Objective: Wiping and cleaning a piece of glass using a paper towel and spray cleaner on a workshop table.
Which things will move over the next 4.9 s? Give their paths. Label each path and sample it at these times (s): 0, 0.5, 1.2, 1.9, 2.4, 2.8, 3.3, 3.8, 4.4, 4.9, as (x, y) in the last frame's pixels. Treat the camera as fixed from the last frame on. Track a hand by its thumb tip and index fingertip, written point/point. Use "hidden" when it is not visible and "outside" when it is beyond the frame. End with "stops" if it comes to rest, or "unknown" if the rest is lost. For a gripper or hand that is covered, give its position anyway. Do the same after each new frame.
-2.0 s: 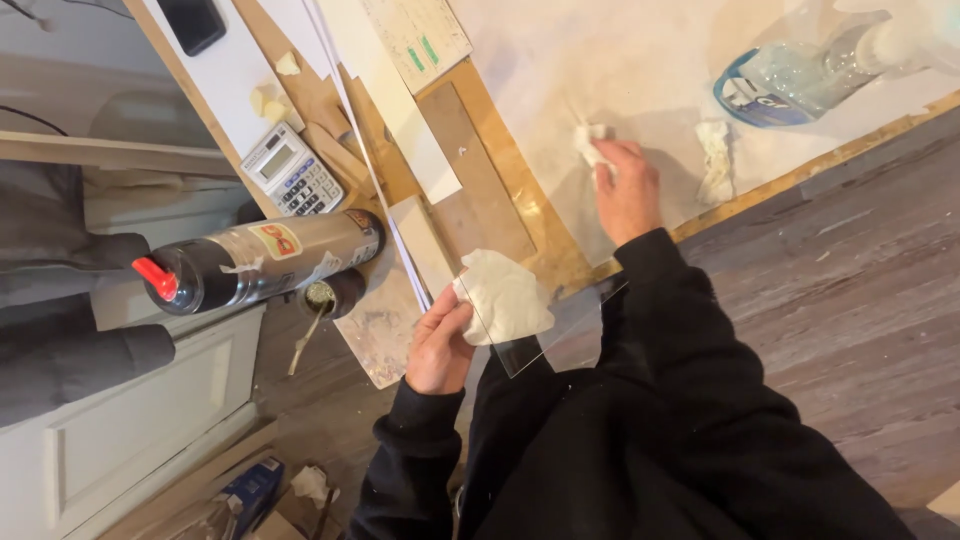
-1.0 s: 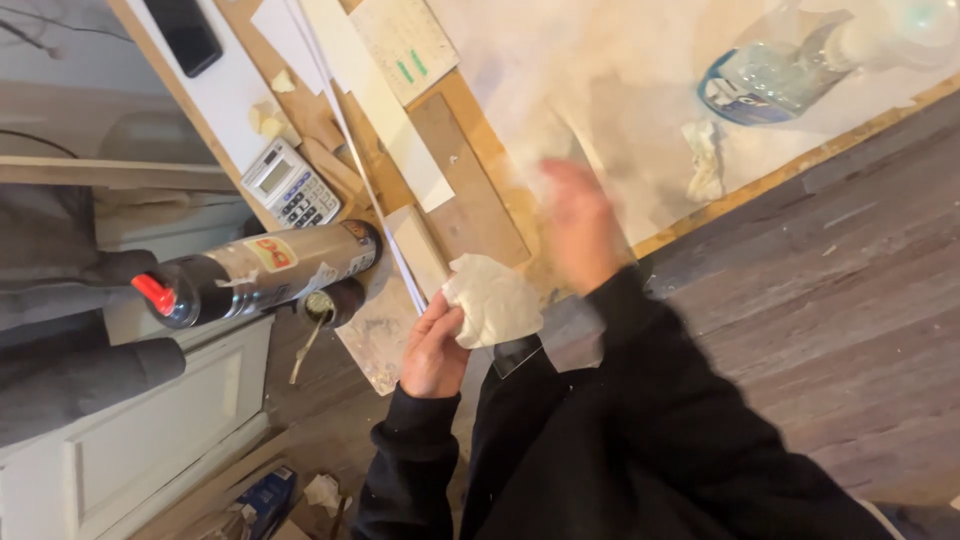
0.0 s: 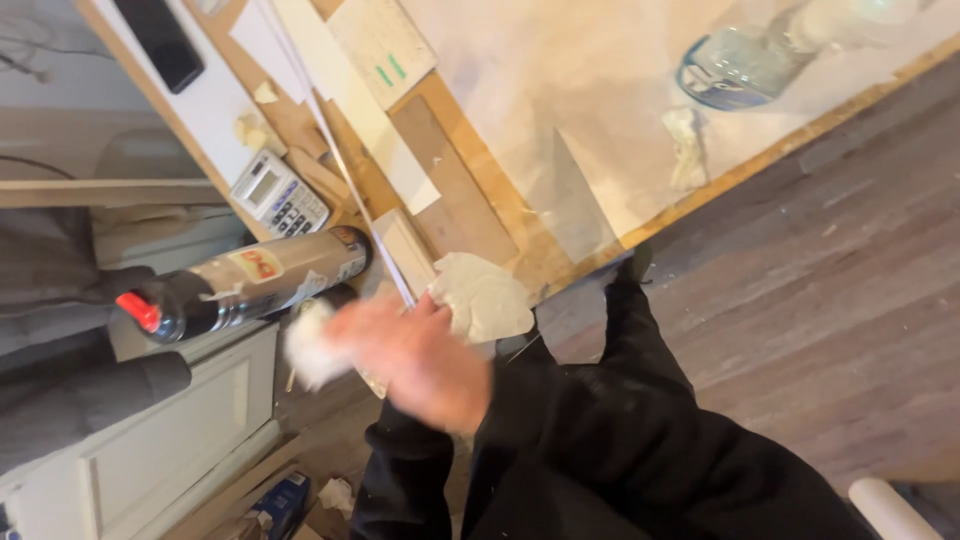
folded paper towel: (315, 345) (499, 213) (383, 389) (518, 329) (420, 427) (569, 253) (623, 244) (609, 237) (609, 247) (576, 263)
left hand: (412, 328)/(403, 302) (450, 316)/(447, 282) (432, 320)/(431, 293) (426, 299)/(443, 281) (436, 314)/(436, 282) (444, 310)/(445, 272) (446, 313)/(447, 273) stops
right hand: (414, 304)/(387, 283) (517, 244)/(500, 222) (441, 358)/(422, 352) (528, 323)/(510, 311) (460, 397)/(441, 390) (573, 284)/(563, 269) (622, 239)/(626, 231) (610, 243)/(612, 232) (606, 268)/(594, 254) (586, 288)/(568, 271)

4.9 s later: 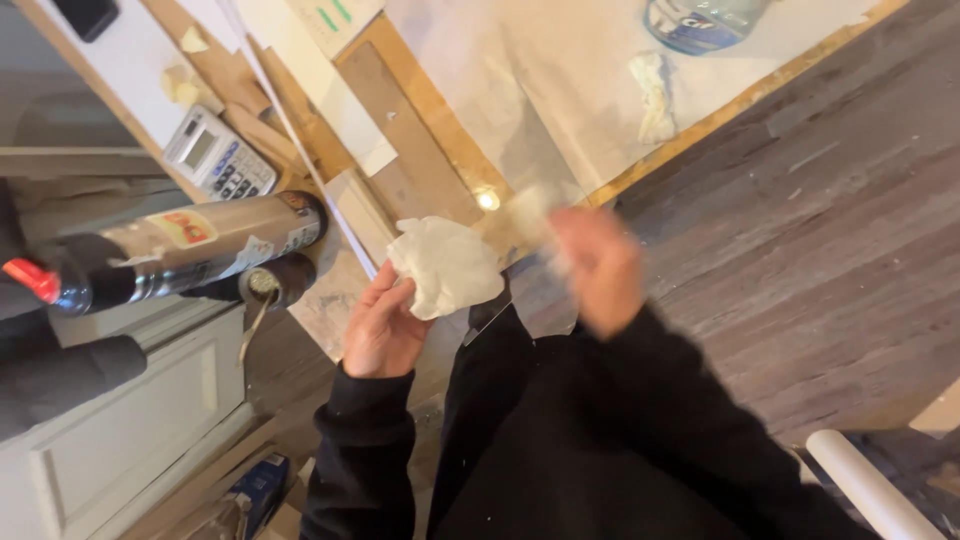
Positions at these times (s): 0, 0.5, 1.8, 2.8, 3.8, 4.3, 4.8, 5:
clear glass pane: (461, 206) (459, 206) (421, 249) (461, 212) (466, 214) (448, 224) stops
rounded paper towel wad: (447, 267) (440, 271) (394, 314) (449, 286) (450, 290) (440, 283) (413, 308) (443, 285)
folded paper towel: (537, 218) (515, 221) (573, 19) stops
loose white paper towel: hidden hidden (898, 54) (390, 183) (390, 191) (504, 108) (331, 233) (472, 130)
left hand: (406, 287)/(405, 246) (402, 291)/(401, 249) (352, 328)/(363, 302) (406, 306)/(407, 279) (412, 301)/(415, 268) (401, 305)/(399, 272) (388, 305)/(386, 280) (403, 299)/(401, 267)
right hand: (552, 245)/(532, 228) (528, 239)/(509, 222) (910, 72)/(922, 37) (424, 211)/(408, 165) (438, 179)/(415, 165) (497, 150)/(479, 129) (406, 224)/(369, 206) (492, 168)/(471, 146)

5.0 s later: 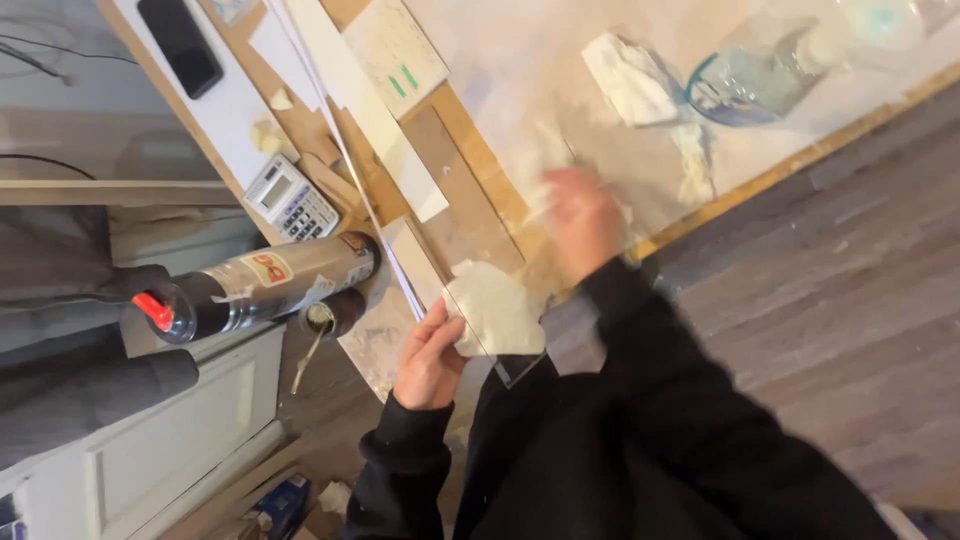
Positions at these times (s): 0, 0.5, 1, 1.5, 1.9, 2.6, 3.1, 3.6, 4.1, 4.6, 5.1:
rounded paper towel wad: (494, 309) (499, 304) (487, 305) (480, 310) (490, 307) (491, 307) (487, 305) (483, 308) (485, 310) (470, 314) (478, 316)
loose white paper towel: (533, 168) (487, 196) (489, 239) (602, 233) (600, 249) (534, 283) (589, 293) (528, 345) (616, 240) (542, 298) (481, 266)
right hand: (548, 203)/(531, 183) (518, 211)/(503, 194) (533, 267)/(521, 251) (598, 258)/(583, 248) (599, 271)/(584, 261) (552, 289)/(536, 305) (591, 288)/(578, 305) (553, 310)/(535, 314) (609, 271)/(599, 263) (572, 304)/(558, 299) (543, 274)/(531, 266)

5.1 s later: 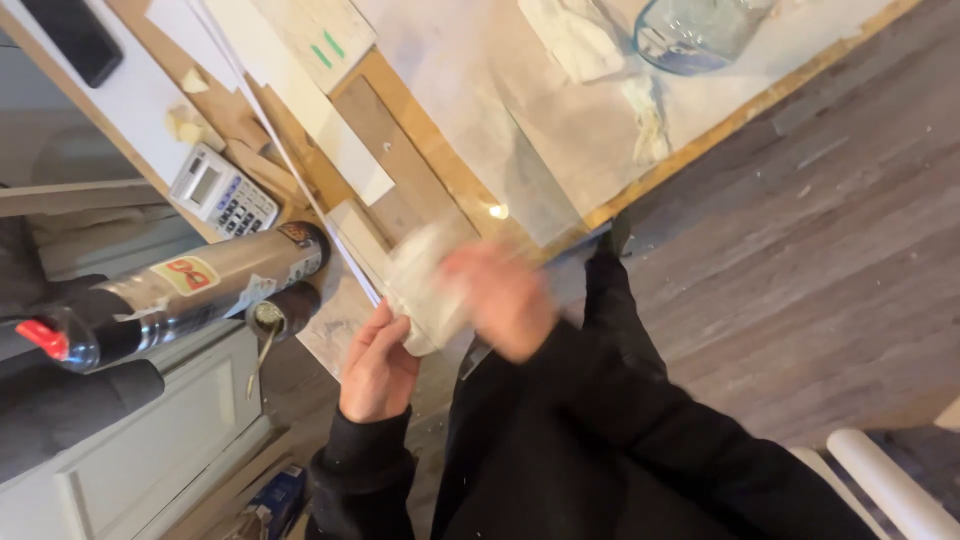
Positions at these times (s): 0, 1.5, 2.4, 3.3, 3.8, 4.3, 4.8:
clear glass pane: (458, 233) (466, 244) (446, 232) (447, 242) (439, 244) (462, 228) (462, 235)
rounded paper towel wad: (427, 307) (461, 297) (438, 292) (422, 300) (414, 296) (397, 276) (410, 283)
loose white paper towel: (426, 255) (457, 160) (501, 237) (459, 343) (613, 241) outside outside
left hand: (402, 323)/(401, 289) (421, 320)/(418, 288) (404, 318)/(402, 283) (396, 321)/(394, 288) (382, 320)/(373, 293) (377, 297)/(377, 276) (399, 294)/(385, 275)
right hand: (493, 257)/(479, 250) (463, 179)/(449, 165) (519, 247)/(499, 249) (501, 311)/(486, 314) (644, 244)/(634, 238) outside (904, 125)/(911, 96)

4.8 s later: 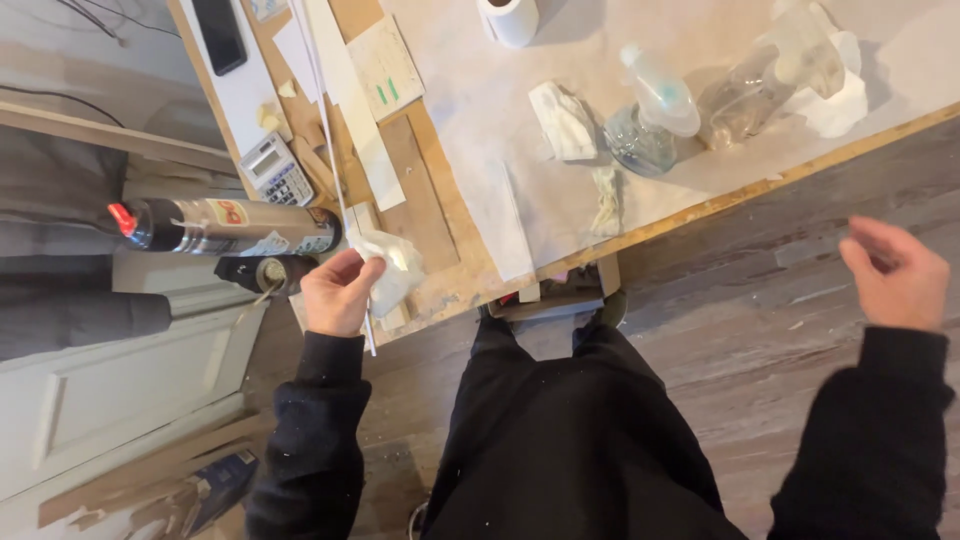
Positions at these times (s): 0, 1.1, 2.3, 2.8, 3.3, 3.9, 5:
clear glass pane: (438, 240) (469, 214) (453, 218) (448, 212) (448, 212) (436, 221) (426, 228)
rounded paper towel wad: (387, 264) (454, 169) (389, 219) (412, 224) (416, 224) (398, 231) (400, 255)
Cif spray bottle with blue label: (648, 123) (648, 123) (648, 123) (619, 179) (577, 299) (667, 301) (631, 113)
left hand: (374, 268)/(370, 253) (424, 204)/(444, 190) (400, 243)/(400, 217) (383, 224)/(402, 219) (393, 239)/(394, 205) (363, 223)/(372, 207) (357, 254)/(376, 237)
right hand: (848, 252)/(855, 227) (642, 236)/(642, 217) (606, 137)/(659, 49) (571, 193)/(563, 161) (530, 300)/(536, 290) (637, 310)/(638, 295) (594, 209)/(619, 194)

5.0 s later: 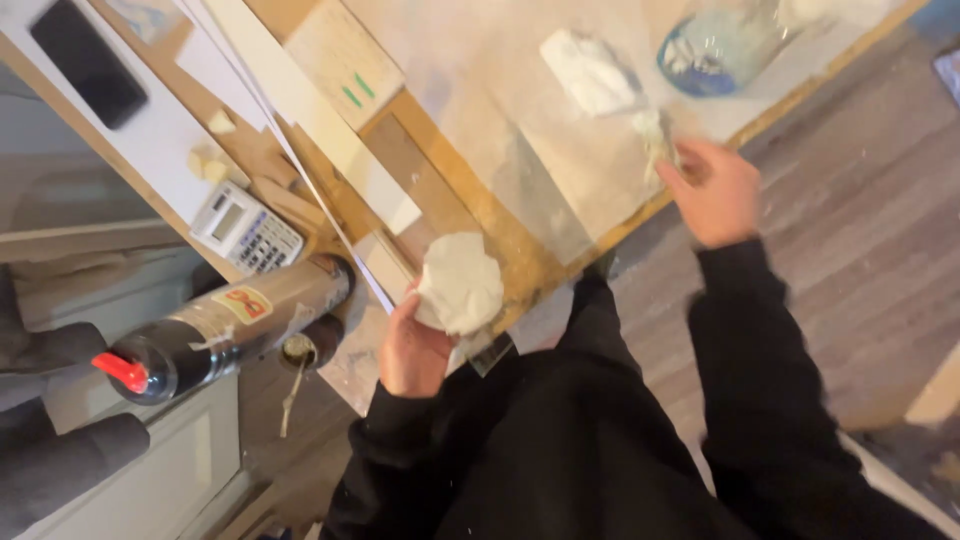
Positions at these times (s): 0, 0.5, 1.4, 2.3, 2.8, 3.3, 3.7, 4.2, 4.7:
clear glass pane: (480, 243) (472, 253) (479, 245) (459, 253) (468, 244) (470, 242) (467, 243) (478, 243) (480, 238)
rounded paper towel wad: (459, 282) (453, 290) (455, 285) (447, 288) (413, 305) (456, 284) (452, 282) (460, 277) (443, 293)
small twisted paper towel: (655, 144) (540, 162) (414, 389) (523, 165) (355, 255) (416, 175) (503, 142) (304, 328) (430, 243)
left hand: (411, 298)/(420, 271) (406, 297)/(420, 271) (406, 301)/(425, 270) (397, 300)/(416, 272) (388, 298)/(411, 272) (410, 298)/(429, 273) stops
right hand: (657, 170)/(679, 146) (544, 160)/(537, 140) (459, 377)/(436, 365) (531, 174)/(516, 149) (407, 253)/(373, 240) (438, 193)/(412, 168) (509, 158)/(492, 138) (378, 305)/(335, 296) (468, 263)/(453, 264)

